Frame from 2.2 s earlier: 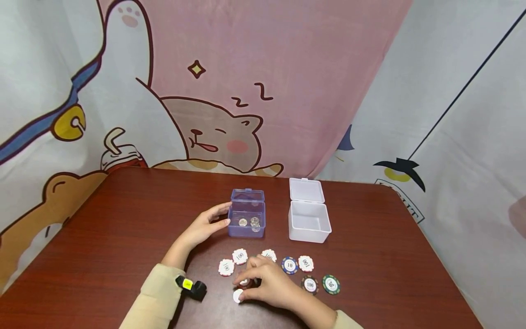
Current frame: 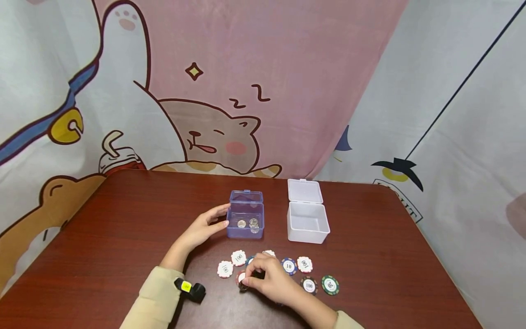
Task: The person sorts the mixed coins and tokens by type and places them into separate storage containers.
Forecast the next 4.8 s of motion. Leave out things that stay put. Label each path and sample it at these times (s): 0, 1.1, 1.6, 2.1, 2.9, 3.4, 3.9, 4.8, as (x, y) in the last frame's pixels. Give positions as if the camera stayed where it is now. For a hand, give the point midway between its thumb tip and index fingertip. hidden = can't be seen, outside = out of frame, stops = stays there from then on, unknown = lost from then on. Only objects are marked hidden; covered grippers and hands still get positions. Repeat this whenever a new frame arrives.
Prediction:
silver coin: (243, 286) (252, 239) (253, 223) (251, 215) stops
right hand: (250, 282) (261, 238) (260, 223) (260, 213) (259, 211) (258, 208) (257, 207) (272, 208)

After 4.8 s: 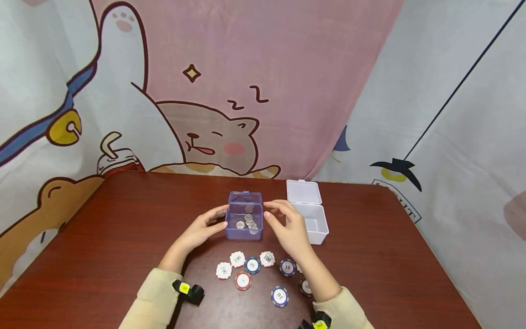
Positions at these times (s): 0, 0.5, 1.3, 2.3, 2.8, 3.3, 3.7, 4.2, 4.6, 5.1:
right hand: (270, 209) (297, 213) (334, 216) (332, 217) stops

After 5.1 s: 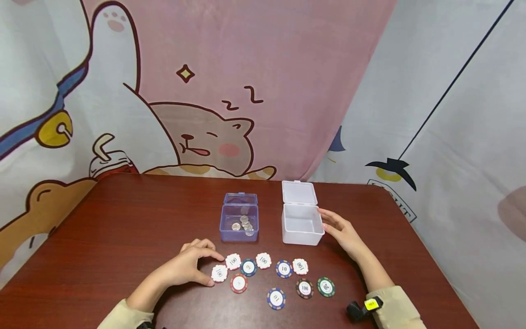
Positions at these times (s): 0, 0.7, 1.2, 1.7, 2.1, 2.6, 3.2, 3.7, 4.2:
white 100 poker chip: (219, 273) (219, 273) (218, 272) (218, 268) (223, 262) (237, 249) (257, 232) (274, 222) (284, 213)
left hand: (224, 274) (224, 277) (223, 277) (224, 270) (229, 264) (242, 254) (263, 235) (279, 225) (290, 216)

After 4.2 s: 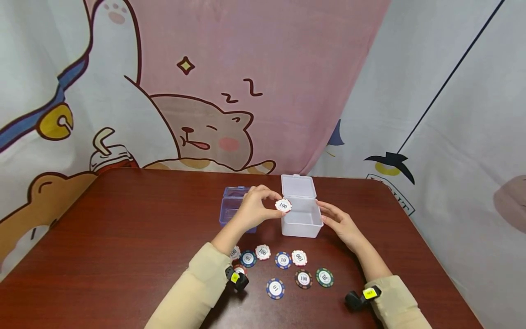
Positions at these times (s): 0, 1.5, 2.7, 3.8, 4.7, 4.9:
white 100 poker chip: (283, 206) (299, 209) (304, 219) stops
left hand: (289, 208) (305, 210) (295, 223) (273, 252) (273, 257) (273, 258)

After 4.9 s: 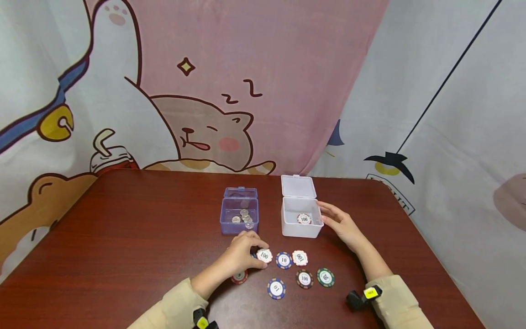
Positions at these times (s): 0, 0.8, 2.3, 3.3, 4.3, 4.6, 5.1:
white 100 poker chip: (264, 255) (273, 251) (293, 215) (297, 209) (290, 219) stops
left hand: (274, 258) (282, 253) (303, 216) (306, 209) (305, 210) (304, 215) (301, 232)

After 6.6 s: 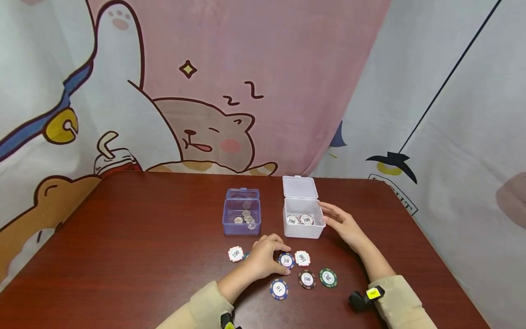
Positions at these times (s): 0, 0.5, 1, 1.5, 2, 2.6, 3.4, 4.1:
blue 10 poker chip: (286, 260) (286, 261) (287, 257) (291, 250) (294, 240) (296, 222) (297, 209) hidden
left hand: (297, 262) (297, 263) (298, 260) (302, 251) (305, 242) (307, 223) (308, 210) (307, 211)

